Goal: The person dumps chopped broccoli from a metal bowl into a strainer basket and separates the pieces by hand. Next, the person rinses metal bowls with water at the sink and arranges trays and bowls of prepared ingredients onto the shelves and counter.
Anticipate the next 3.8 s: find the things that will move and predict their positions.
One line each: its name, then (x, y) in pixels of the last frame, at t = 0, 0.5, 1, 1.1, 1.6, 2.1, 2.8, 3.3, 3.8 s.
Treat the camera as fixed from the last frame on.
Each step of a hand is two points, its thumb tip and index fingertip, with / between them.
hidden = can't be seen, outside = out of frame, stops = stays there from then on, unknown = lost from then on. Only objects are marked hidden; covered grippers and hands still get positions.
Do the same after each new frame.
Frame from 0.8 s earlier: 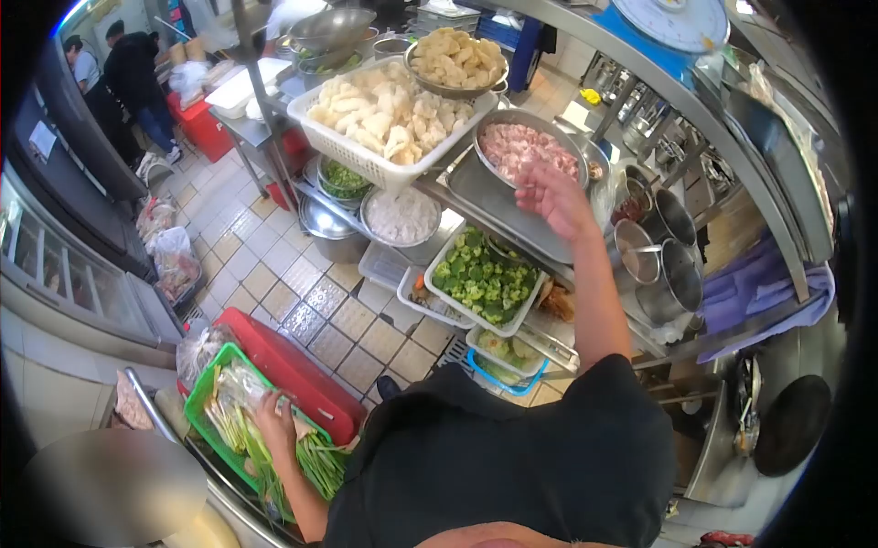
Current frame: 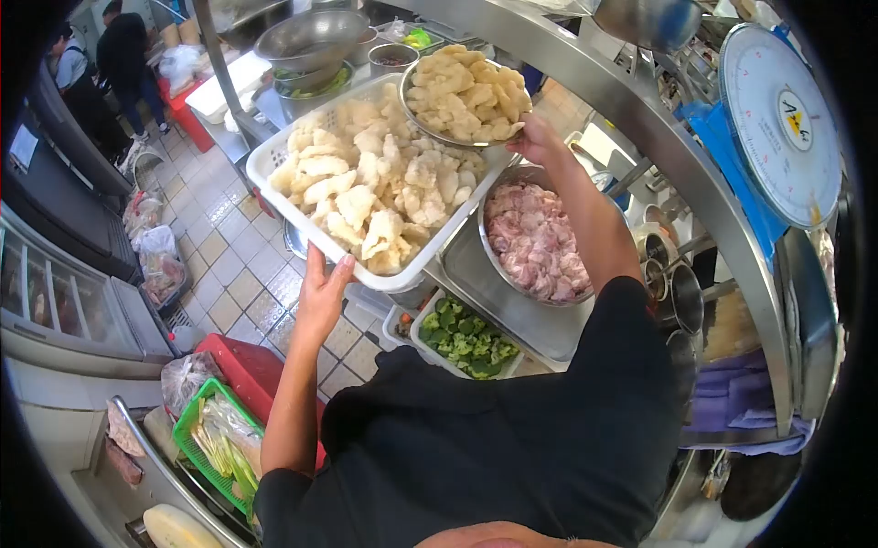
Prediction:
metal bowl of fried pieces: (465, 96) (475, 121) (469, 113) stops
small steel pot with pale contents: hidden (442, 71) (442, 71) (442, 71) (442, 71) (477, 50) (513, 54) (399, 172) outside
left hand: (349, 259)/(328, 228) (351, 258)/(334, 232) (352, 265)/(323, 237) (350, 265)/(321, 239) (322, 331)/(305, 314) (329, 357)/(313, 344) (354, 476)/(334, 467) outside outside
right hand: (514, 114)/(503, 116) (533, 131)/(512, 139) (535, 76)/(523, 83) (518, 59)/(509, 65) (508, 78)/(503, 84) (509, 58)/(507, 62) (567, 72)/(552, 70) (472, 180)/(456, 184) outside

